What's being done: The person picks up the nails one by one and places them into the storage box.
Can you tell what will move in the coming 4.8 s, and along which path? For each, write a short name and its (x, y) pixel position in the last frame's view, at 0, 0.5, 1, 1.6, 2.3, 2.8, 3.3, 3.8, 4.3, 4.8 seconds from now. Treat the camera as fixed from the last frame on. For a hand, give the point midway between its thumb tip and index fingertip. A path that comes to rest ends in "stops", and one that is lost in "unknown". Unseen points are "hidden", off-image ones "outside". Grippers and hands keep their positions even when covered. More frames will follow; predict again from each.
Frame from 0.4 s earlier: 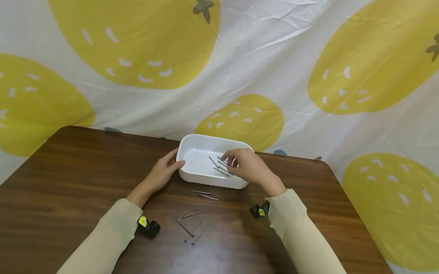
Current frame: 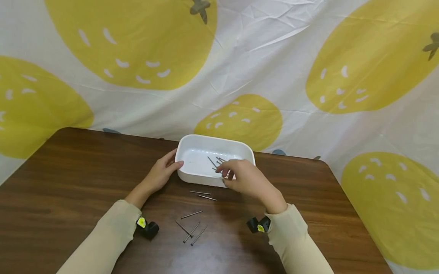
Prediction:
metal nail: (207, 198) (207, 198) (207, 198) (204, 198) (206, 201) (207, 200) (208, 194) (213, 177) (217, 162) (216, 162)
right hand: (223, 175) (216, 188) (210, 194) (210, 197) (211, 199) (211, 195) (211, 191) (220, 171) (218, 160) (218, 160)

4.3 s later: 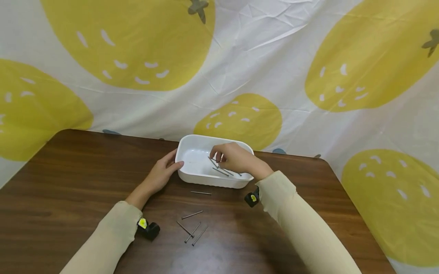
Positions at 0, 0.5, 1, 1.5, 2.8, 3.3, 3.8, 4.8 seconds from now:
right hand: (218, 160) (219, 159) (218, 160) (218, 161) (213, 187) (199, 205) (195, 209) (196, 205)

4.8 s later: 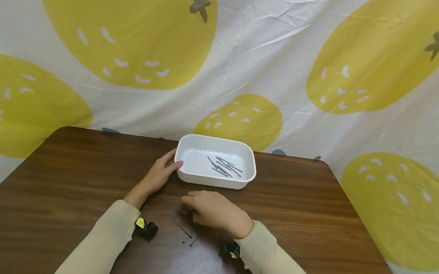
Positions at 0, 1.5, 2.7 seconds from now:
metal nail: (190, 212) (216, 170) (220, 165)
right hand: (195, 206) (216, 168) (219, 162)

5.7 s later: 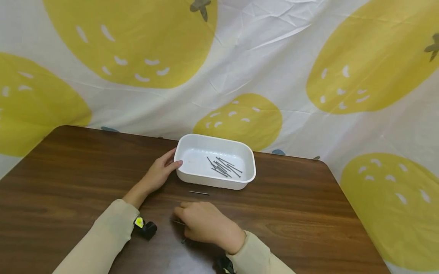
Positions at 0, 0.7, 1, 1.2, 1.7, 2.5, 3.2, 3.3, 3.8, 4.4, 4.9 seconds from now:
metal nail: (181, 224) (183, 219) (187, 213) (192, 204) (205, 183) (216, 164) (219, 164) (219, 164) (219, 165) hidden hidden
right hand: (190, 219) (192, 216) (195, 209) (198, 202) (208, 180) (218, 164) (220, 164) (220, 163) (220, 163) (218, 171) (207, 195)

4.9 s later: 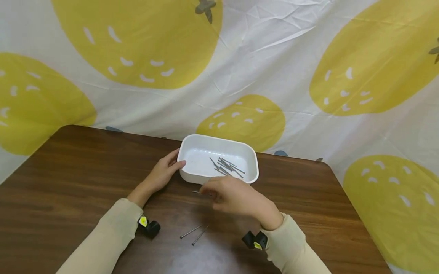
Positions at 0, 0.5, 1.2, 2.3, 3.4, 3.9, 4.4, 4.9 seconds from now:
metal nail: (191, 231) (191, 231) hidden (193, 222) (222, 173) (225, 166) stops
right hand: (211, 195) (200, 217) (191, 231) (197, 219) (220, 173) (224, 162) stops

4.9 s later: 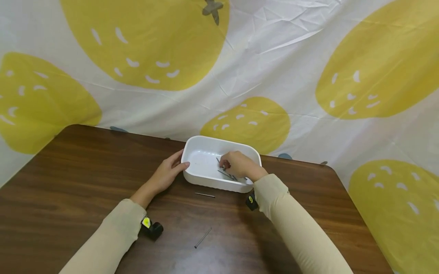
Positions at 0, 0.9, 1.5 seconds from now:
right hand: (227, 167) (228, 171) (222, 203)

